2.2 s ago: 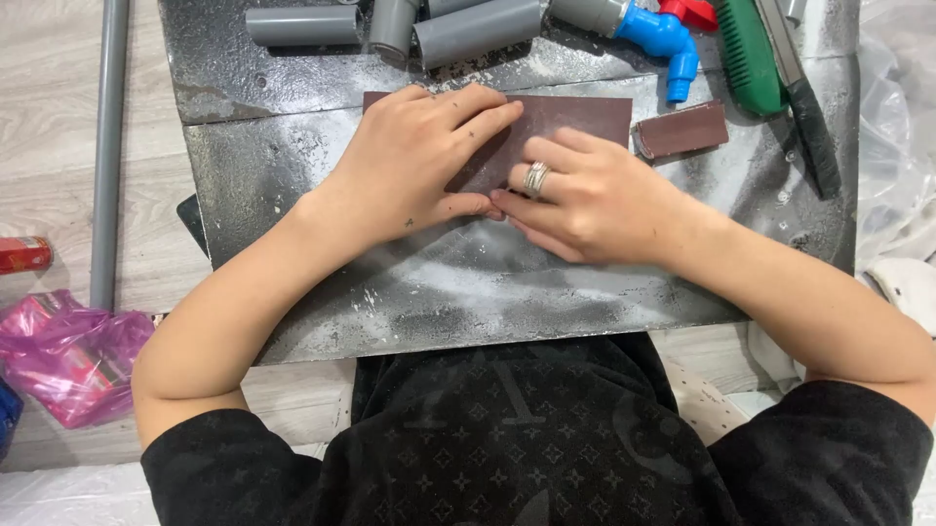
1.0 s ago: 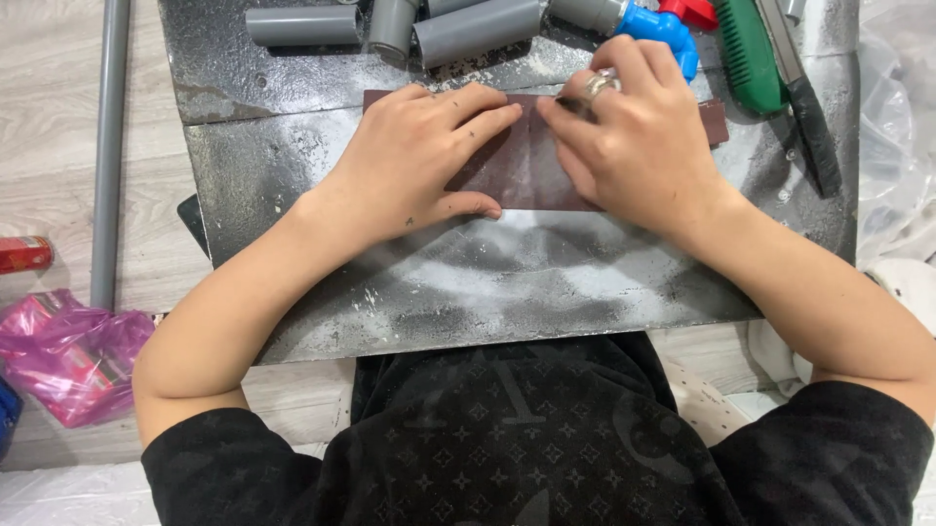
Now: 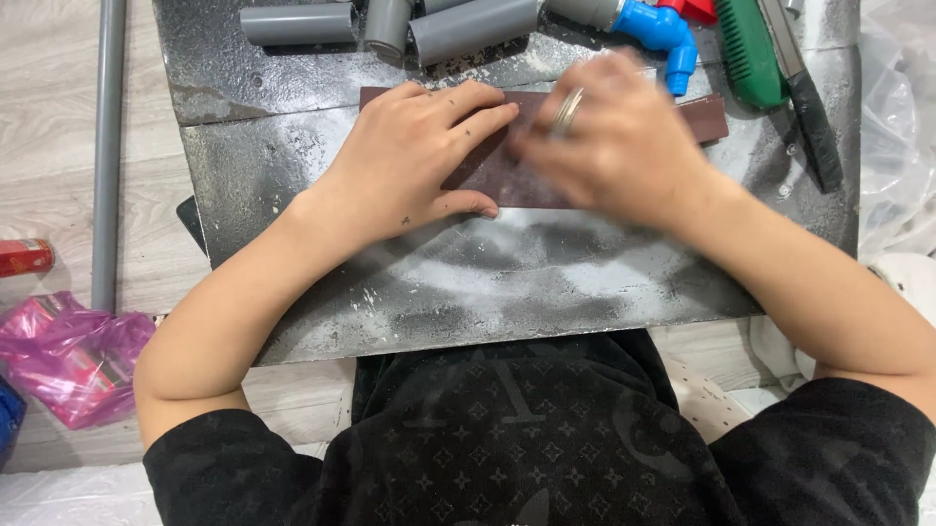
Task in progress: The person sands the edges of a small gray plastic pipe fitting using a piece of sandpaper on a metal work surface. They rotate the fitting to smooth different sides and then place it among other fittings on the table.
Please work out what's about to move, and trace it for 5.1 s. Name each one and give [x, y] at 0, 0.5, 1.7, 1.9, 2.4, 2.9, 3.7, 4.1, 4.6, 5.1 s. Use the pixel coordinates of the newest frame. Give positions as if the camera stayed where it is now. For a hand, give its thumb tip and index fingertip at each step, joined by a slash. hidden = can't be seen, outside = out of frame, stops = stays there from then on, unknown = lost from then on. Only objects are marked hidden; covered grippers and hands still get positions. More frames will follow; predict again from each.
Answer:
small gray plastic pipe ring: hidden hidden hidden [531, 159] [545, 137] [536, 121] [508, 163] [495, 184] hidden hidden
right hand: [529, 146]/[518, 139] [547, 130]/[520, 118] [542, 172]/[496, 178] [574, 166]/[520, 171] [550, 151]/[528, 129] [549, 134]/[529, 128] [501, 191]/[501, 177] [500, 207]/[490, 189] [544, 128]/[520, 120] [542, 134]/[528, 126]

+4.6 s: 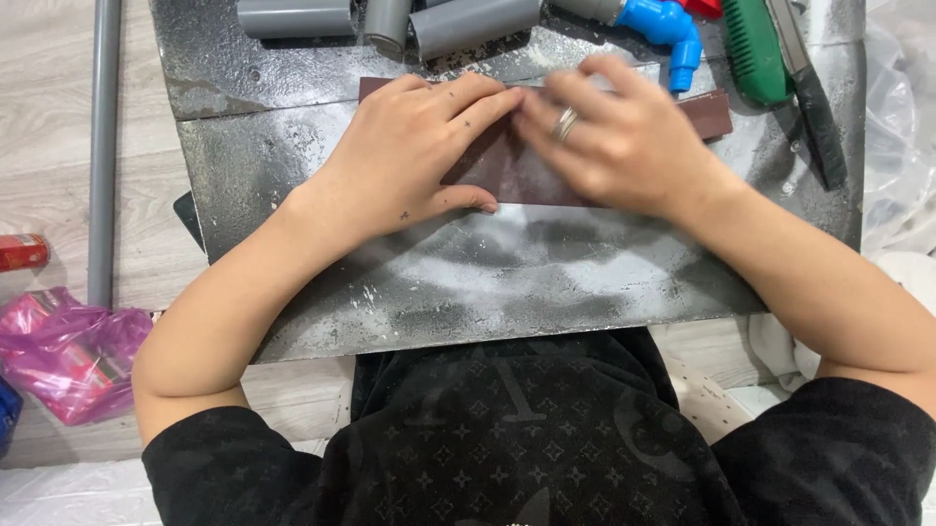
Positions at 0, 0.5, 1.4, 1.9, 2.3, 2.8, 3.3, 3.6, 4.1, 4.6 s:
right hand: [544, 124]/[520, 116] [542, 130]/[527, 122] [528, 157]/[510, 149] [555, 126]/[536, 112] [526, 158]/[516, 158] [530, 165]/[513, 161] [555, 115]/[545, 103] [546, 134]/[534, 122] [543, 139]/[533, 131] [523, 166]/[518, 151]

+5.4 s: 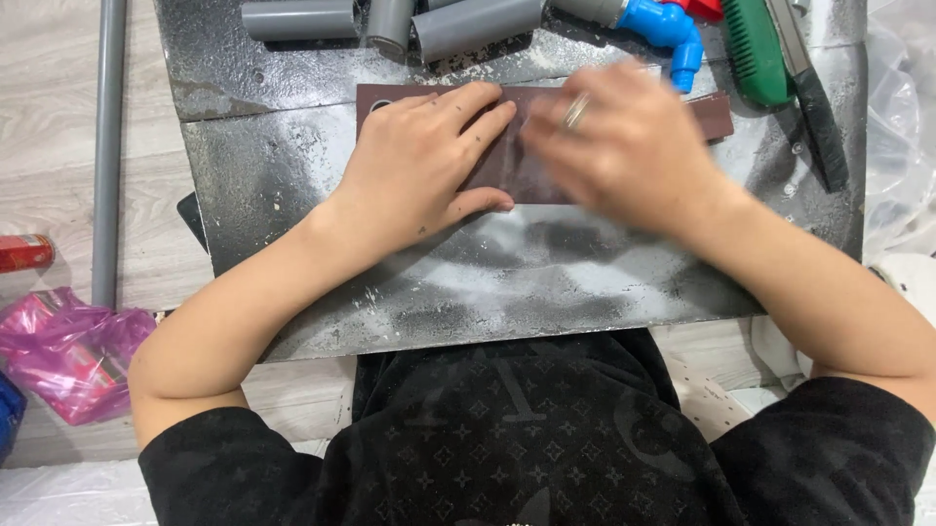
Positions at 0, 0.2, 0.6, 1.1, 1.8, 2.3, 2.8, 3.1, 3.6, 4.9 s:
small gray plastic pipe ring: hidden hidden [515, 170] [551, 100] [559, 97] [564, 95] [514, 158] [560, 96] [517, 160] hidden
left hand: [508, 200]/[505, 97] [513, 197]/[503, 97] [505, 190]/[501, 101] [509, 191]/[501, 100] [507, 185]/[500, 91] [504, 183]/[500, 93] [494, 177]/[499, 92] [502, 183]/[497, 95] [491, 177]/[499, 93] [498, 192]/[507, 74]
right hand: [543, 135]/[533, 123] [536, 144]/[533, 137] [526, 187]/[513, 176] [555, 115]/[538, 98] [563, 98]/[540, 78] [560, 111]/[543, 88] [508, 186]/[502, 161] [560, 117]/[537, 88] [510, 195]/[502, 167] [506, 183]/[528, 96]

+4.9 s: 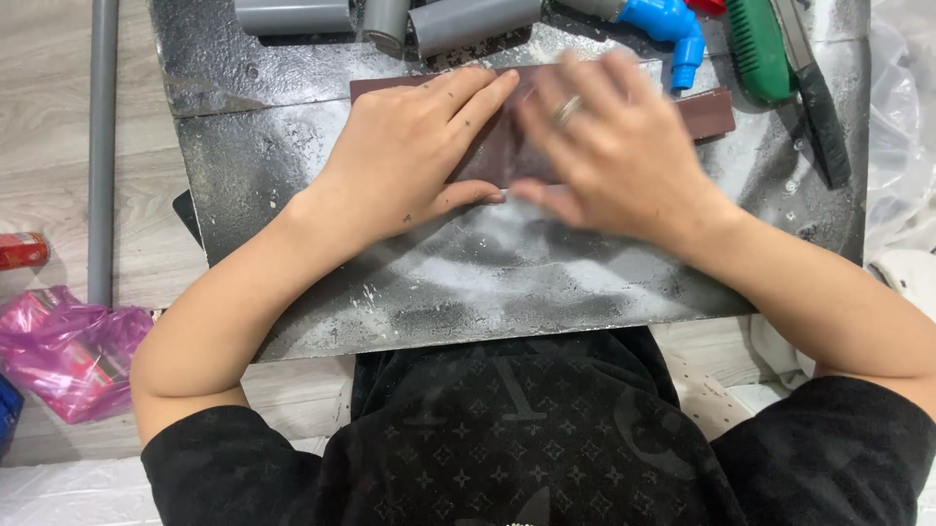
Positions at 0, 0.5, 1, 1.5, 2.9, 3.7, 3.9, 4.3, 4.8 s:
small gray plastic pipe ring: hidden hidden hidden [507, 117] [532, 93] [532, 93] [528, 137] stops
left hand: [494, 188]/[503, 66] [491, 189]/[502, 75] [489, 189]/[500, 78] [490, 189]/[505, 76] [492, 188]/[503, 78] [491, 193]/[498, 87] stops
right hand: [503, 178]/[525, 89] [492, 228]/[499, 140] [495, 218]/[494, 145] [521, 178]/[528, 84] [548, 160]/[538, 144] [557, 127]/[573, 136] [541, 166]/[519, 141] [552, 141]/[533, 131] [553, 157]/[529, 145]

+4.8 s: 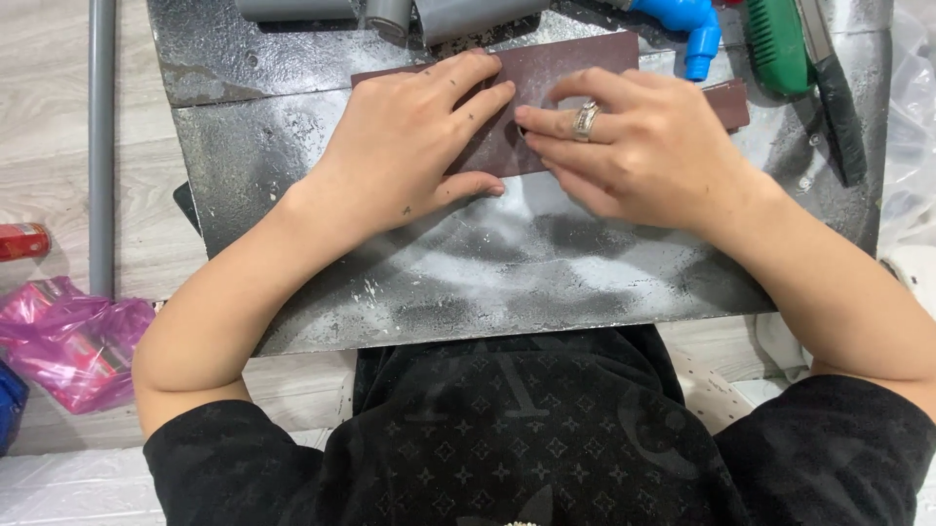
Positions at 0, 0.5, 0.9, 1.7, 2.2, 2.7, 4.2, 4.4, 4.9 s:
small gray plastic pipe ring: [531, 126] [522, 120] [536, 112] [510, 153] [512, 155] [515, 157] hidden [560, 59] [516, 146]
large reddish-brown sandpaper sheet: [499, 115] [501, 111] [498, 109] [498, 109] [502, 97] [498, 102] [497, 108] stops
left hand: [493, 181]/[500, 80] [495, 177]/[503, 71] [495, 177]/[502, 72] [495, 174]/[503, 70] [496, 169]/[504, 61] [487, 165]/[506, 57] [495, 177]/[504, 50] [496, 179]/[506, 54] [496, 179]/[505, 60]
right hand: [559, 150]/[534, 137] [544, 139]/[528, 115] [553, 110]/[546, 109] [517, 156]/[520, 156] [572, 103]/[576, 92] [524, 168]/[533, 160] [518, 148]/[536, 149] [568, 76]/[568, 64] [524, 150]/[541, 158]

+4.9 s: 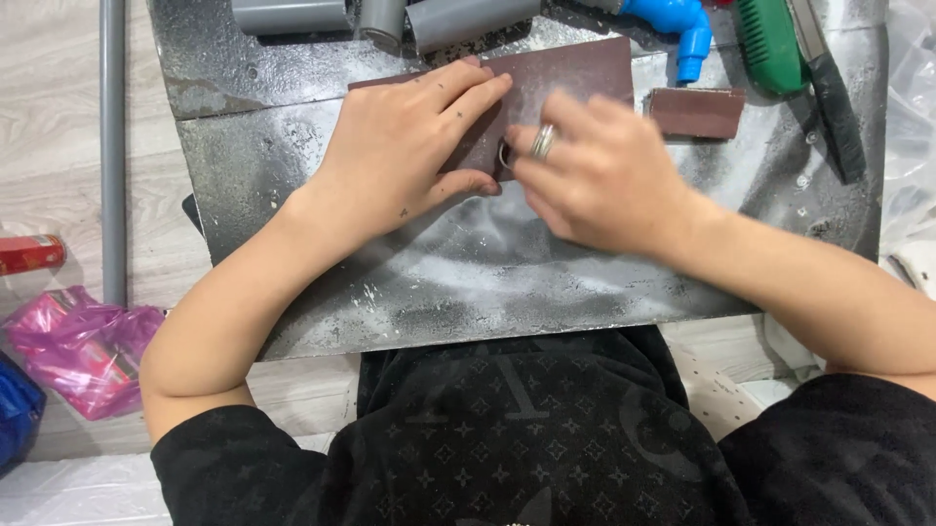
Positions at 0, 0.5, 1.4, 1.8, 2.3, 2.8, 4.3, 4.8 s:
small gray plastic pipe ring: [513, 153] [565, 72] [550, 107] [570, 97] [569, 103] [537, 152] [534, 133] [507, 98]
left hand: [494, 187]/[499, 70] [495, 178]/[499, 67] [491, 180]/[494, 80] [493, 182]/[496, 79] [493, 180]/[496, 81] [493, 182]/[496, 82] [538, 148]/[547, 103] [510, 126]/[522, 73]
right hand: [521, 157]/[538, 165] [581, 90]/[579, 88] [569, 117]/[556, 88] [588, 112]/[588, 104] [585, 123]/[583, 115] [544, 168]/[557, 165] [566, 133]/[547, 80] [683, 99]/[687, 87]

